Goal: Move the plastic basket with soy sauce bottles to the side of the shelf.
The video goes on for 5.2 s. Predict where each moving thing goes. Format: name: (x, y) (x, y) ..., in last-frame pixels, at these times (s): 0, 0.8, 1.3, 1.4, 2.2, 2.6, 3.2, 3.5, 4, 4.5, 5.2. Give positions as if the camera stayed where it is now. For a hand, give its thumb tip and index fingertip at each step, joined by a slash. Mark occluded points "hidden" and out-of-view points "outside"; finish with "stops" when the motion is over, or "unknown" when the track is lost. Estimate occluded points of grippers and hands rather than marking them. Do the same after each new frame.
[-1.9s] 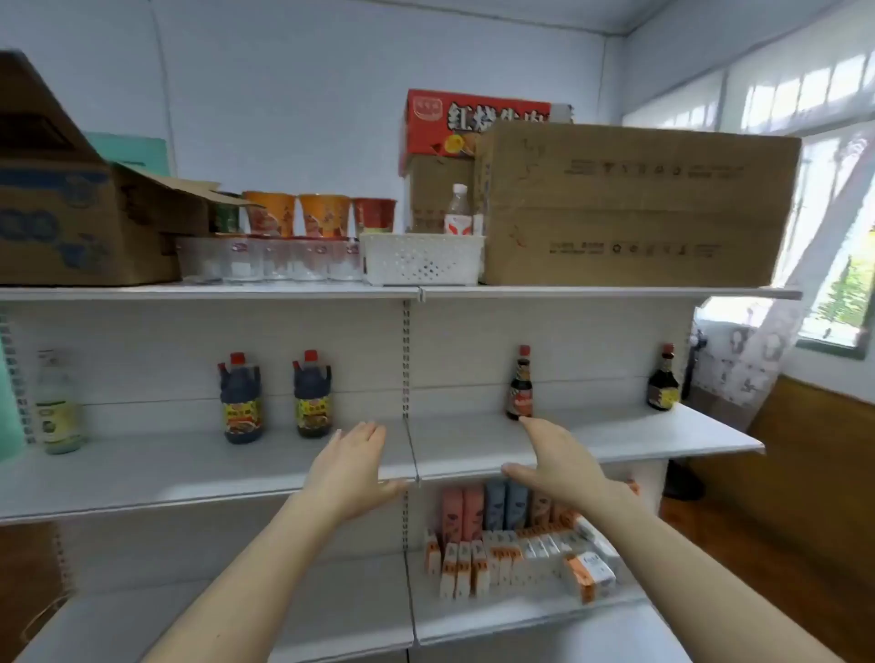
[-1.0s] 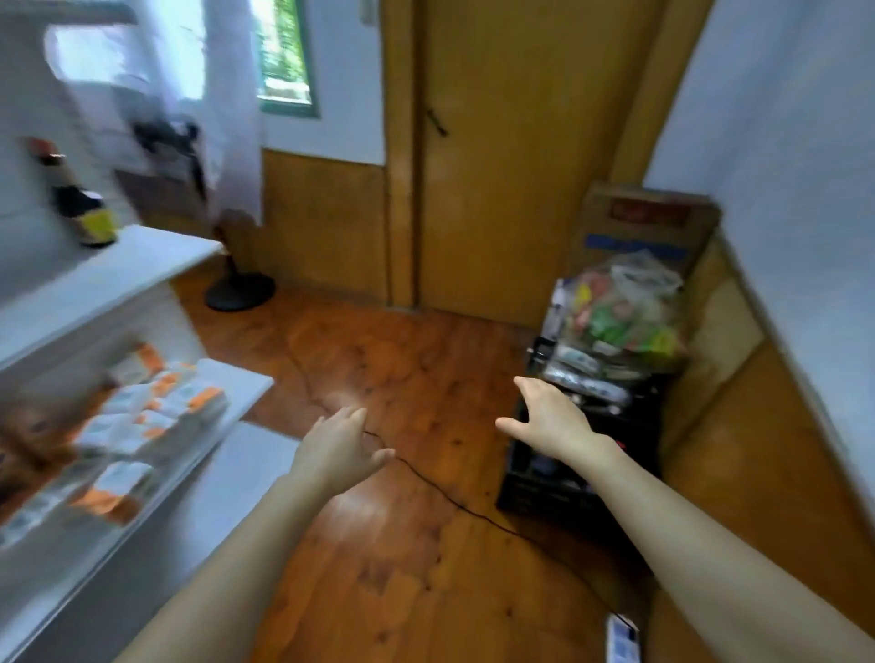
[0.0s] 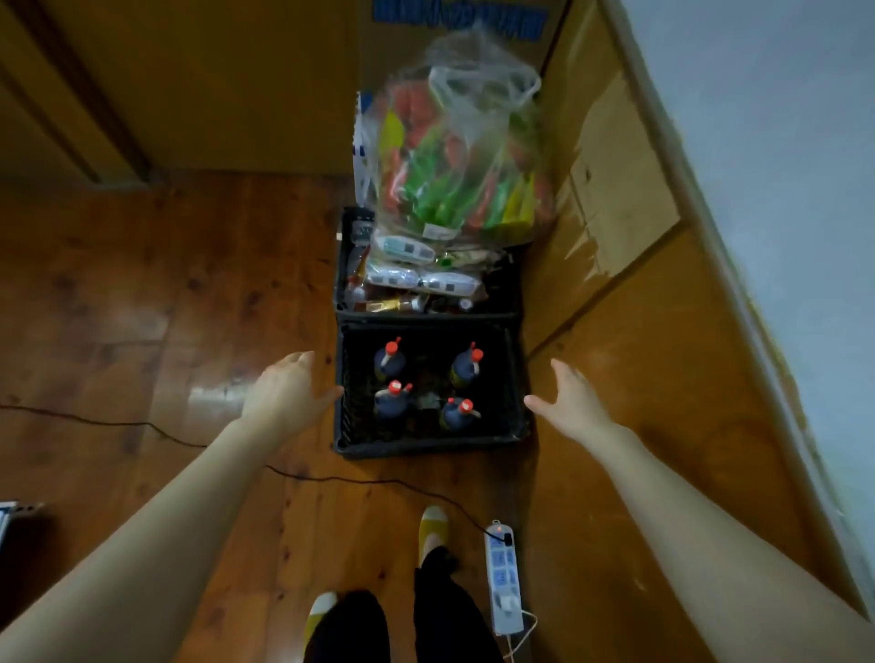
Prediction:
black plastic basket: (431, 385) (427, 398) (428, 397) (425, 401) (354, 414) (196, 444) outside outside hidden hidden outside
left hand: (343, 383)/(309, 346) (351, 383)/(338, 370) (344, 380)/(338, 366) (342, 383)/(337, 372) (146, 444)/(114, 413) outside unknown
right hand: (526, 394)/(553, 353) (504, 380)/(523, 365) (510, 384)/(514, 373) (509, 388)/(512, 377) (478, 336)/(480, 316) (285, 262)/(279, 242) outside unknown

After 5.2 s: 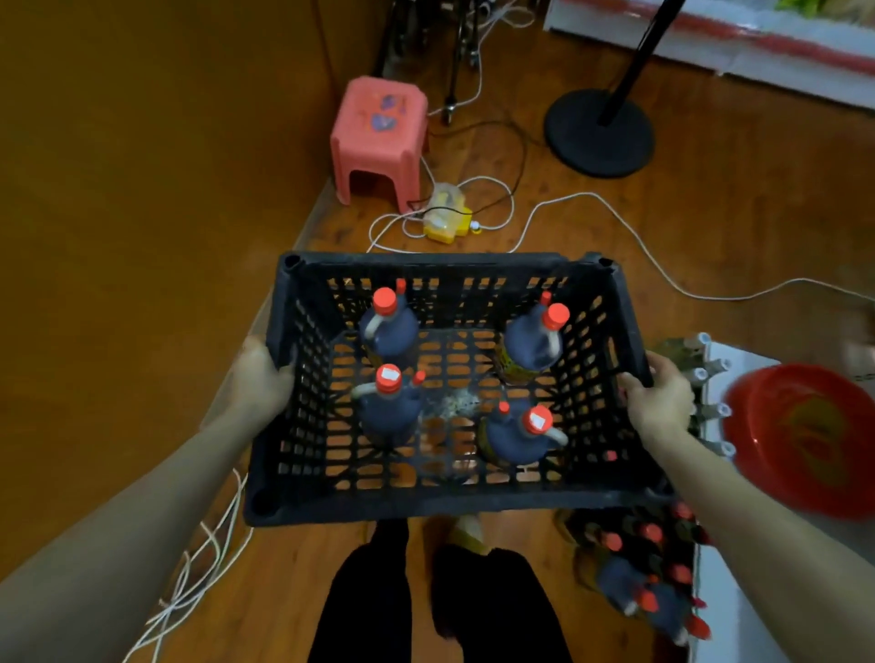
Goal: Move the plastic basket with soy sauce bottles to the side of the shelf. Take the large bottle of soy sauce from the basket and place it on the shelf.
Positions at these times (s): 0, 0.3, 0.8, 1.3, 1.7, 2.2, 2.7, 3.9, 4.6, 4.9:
black plastic basket: (455, 388) (466, 366) (490, 350) (490, 319) (493, 319) (493, 324) stops
large soy sauce jug with sticker on cap: (390, 409) (390, 409) (390, 409) (390, 409) (390, 409) (390, 409) (455, 326) (545, 232) hidden hidden
large soy sauce jug with sticker on cap: (518, 432) (518, 432) (518, 432) (518, 432) (518, 432) (518, 432) (506, 363) (684, 263) hidden hidden
left hand: (290, 362)/(269, 349) (354, 329)/(342, 317) (402, 303)/(394, 294) (408, 278)/(400, 268) (410, 277)/(403, 266) (414, 281)/(408, 266) (452, 313)/(445, 302) (544, 196)/(540, 199) unknown
right hand: (627, 370)/(637, 355) (594, 373)/(605, 364) (595, 367)/(603, 359) (594, 337)/(605, 331) (596, 337)/(609, 333) (598, 340)/(612, 332) (533, 344)/(552, 336) (657, 290)/(674, 276) unknown

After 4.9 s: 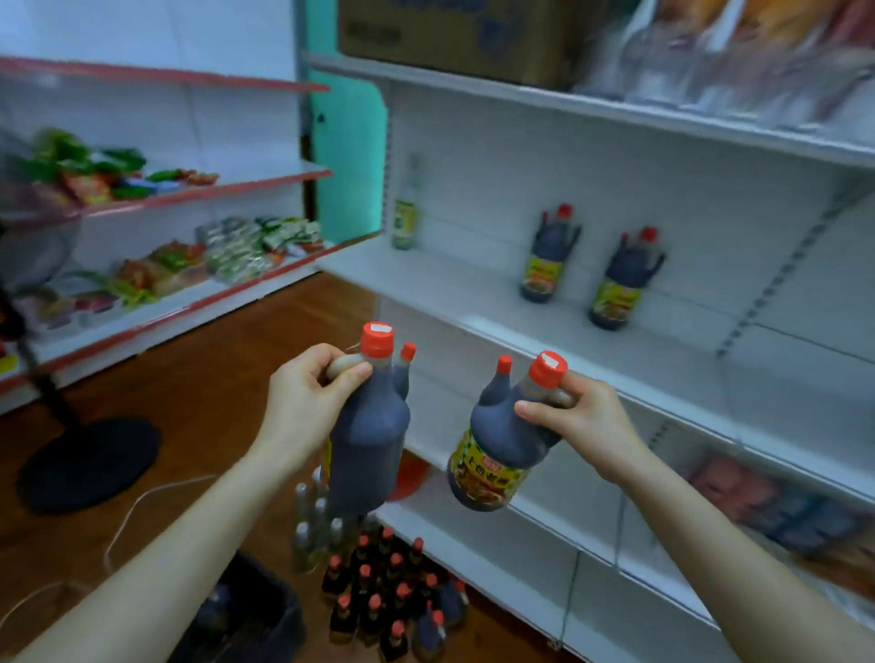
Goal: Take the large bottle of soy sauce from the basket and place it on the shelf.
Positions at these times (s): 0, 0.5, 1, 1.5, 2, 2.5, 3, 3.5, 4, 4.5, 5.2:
large soy sauce jug with sticker on cap: (366, 431) (584, 312) (612, 283) (608, 290) (604, 295) (618, 300) (626, 294) (619, 298) (622, 297) stops
large soy sauce jug with sticker on cap: (503, 437) (693, 336) (687, 313) (670, 322) (664, 329) (670, 328) (672, 321) (668, 309) stops
left hand: (364, 362)/(354, 377) (583, 251)/(568, 267) (618, 241)/(605, 254) (607, 262)/(601, 271) (604, 316)/(579, 288) (622, 331)/(585, 307) (630, 331)/(604, 306) (627, 339)/(585, 304) (626, 341)/(595, 307) stops
right hand: (517, 407)/(522, 395) (711, 301)/(720, 291) (699, 283)/(713, 280) (680, 294)/(685, 289) (675, 329)/(687, 313) (664, 346)/(682, 326) (656, 339)/(681, 321) (652, 325)/(678, 309) (649, 322)/(677, 308) (646, 321)/(673, 308) (642, 323)/(670, 312)

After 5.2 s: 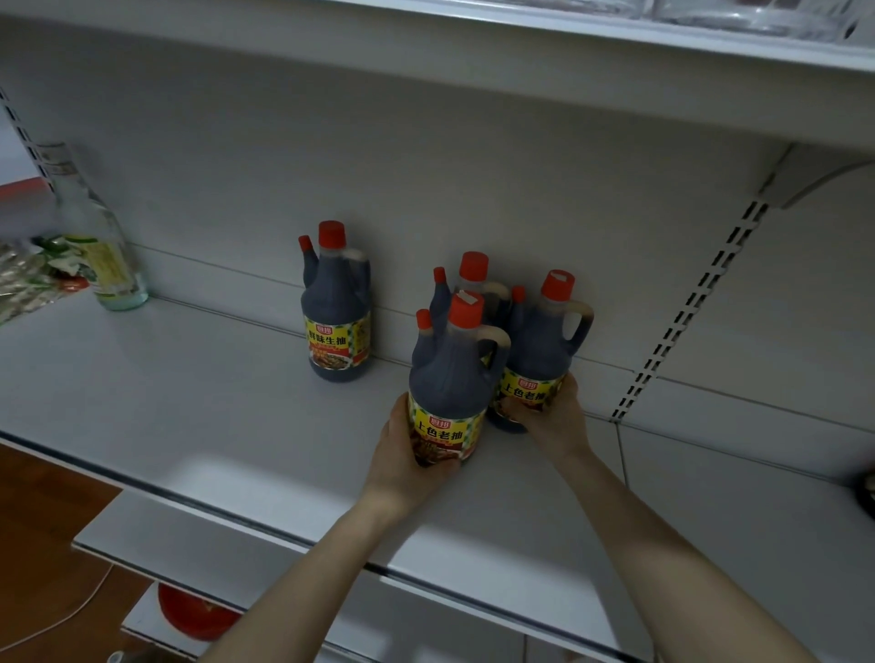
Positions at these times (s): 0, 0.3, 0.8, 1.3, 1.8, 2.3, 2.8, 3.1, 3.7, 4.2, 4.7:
left hand: (461, 456)/(422, 391) (454, 459)/(424, 396) (452, 460)/(424, 397) (404, 479)/(370, 417) outside unknown
right hand: (501, 403)/(544, 370) (502, 414)/(516, 400) (455, 424)/(471, 394) (468, 454)/(490, 418) outside/(257, 581) unknown

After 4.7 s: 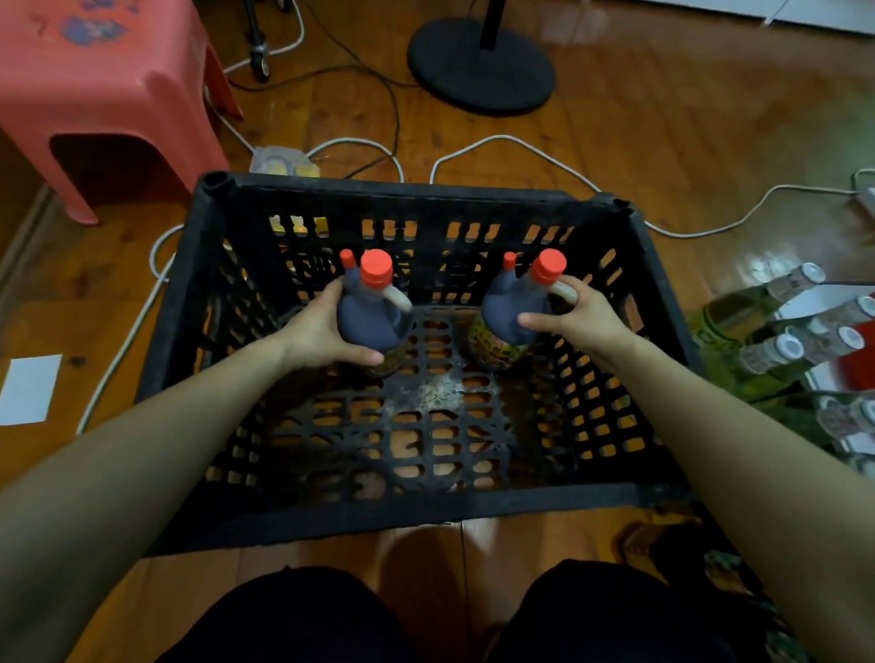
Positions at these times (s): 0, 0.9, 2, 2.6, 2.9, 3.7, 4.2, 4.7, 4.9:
large soy sauce jug with red cap: (373, 314) (393, 224) hidden hidden hidden hidden hidden hidden hidden
large soy sauce jug with red cap: (515, 313) (596, 254) hidden hidden hidden hidden hidden hidden hidden
left hand: (382, 359)/(358, 282) (432, 269)/(364, 186) unknown
right hand: (517, 315)/(533, 277) (606, 239)/(617, 215) unknown

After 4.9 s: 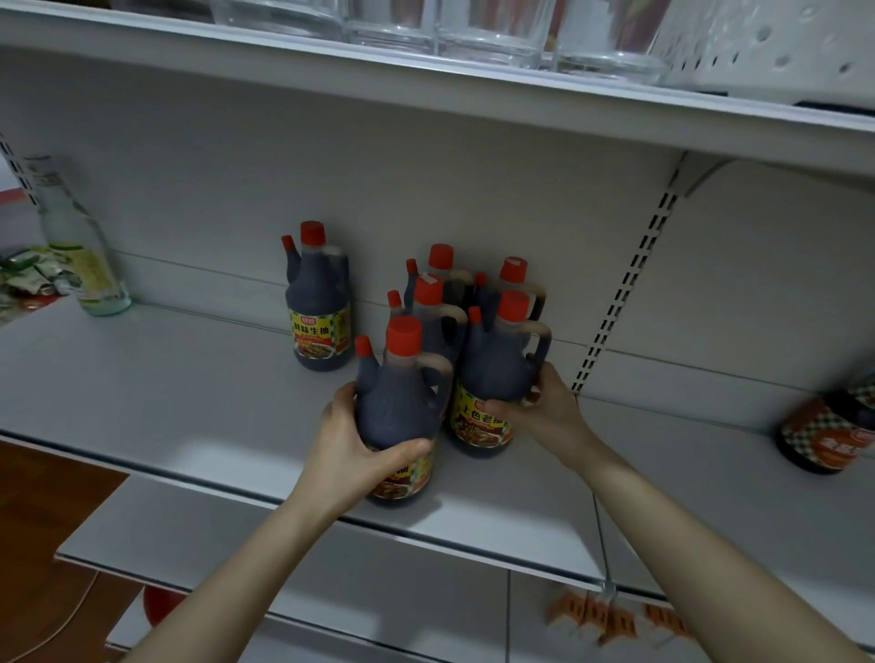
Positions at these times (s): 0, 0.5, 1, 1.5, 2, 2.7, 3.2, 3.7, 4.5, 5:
large soy sauce jug with red cap: (399, 413) (399, 414) (399, 413) (400, 414) (409, 407) (413, 407) (407, 397) (407, 397) hidden hidden
left hand: (430, 446)/(382, 380) (427, 452)/(382, 378) (425, 453)/(381, 381) (414, 477)/(379, 388) (397, 479)/(371, 396) (378, 493)/(356, 434) outside outside outside outside
right hand: (486, 404)/(512, 360) (481, 402)/(511, 359) (483, 404)/(508, 360) (485, 407)/(533, 388) (408, 457)/(428, 416) (414, 473)/(436, 432) (355, 643)/(377, 574) outside outside outside

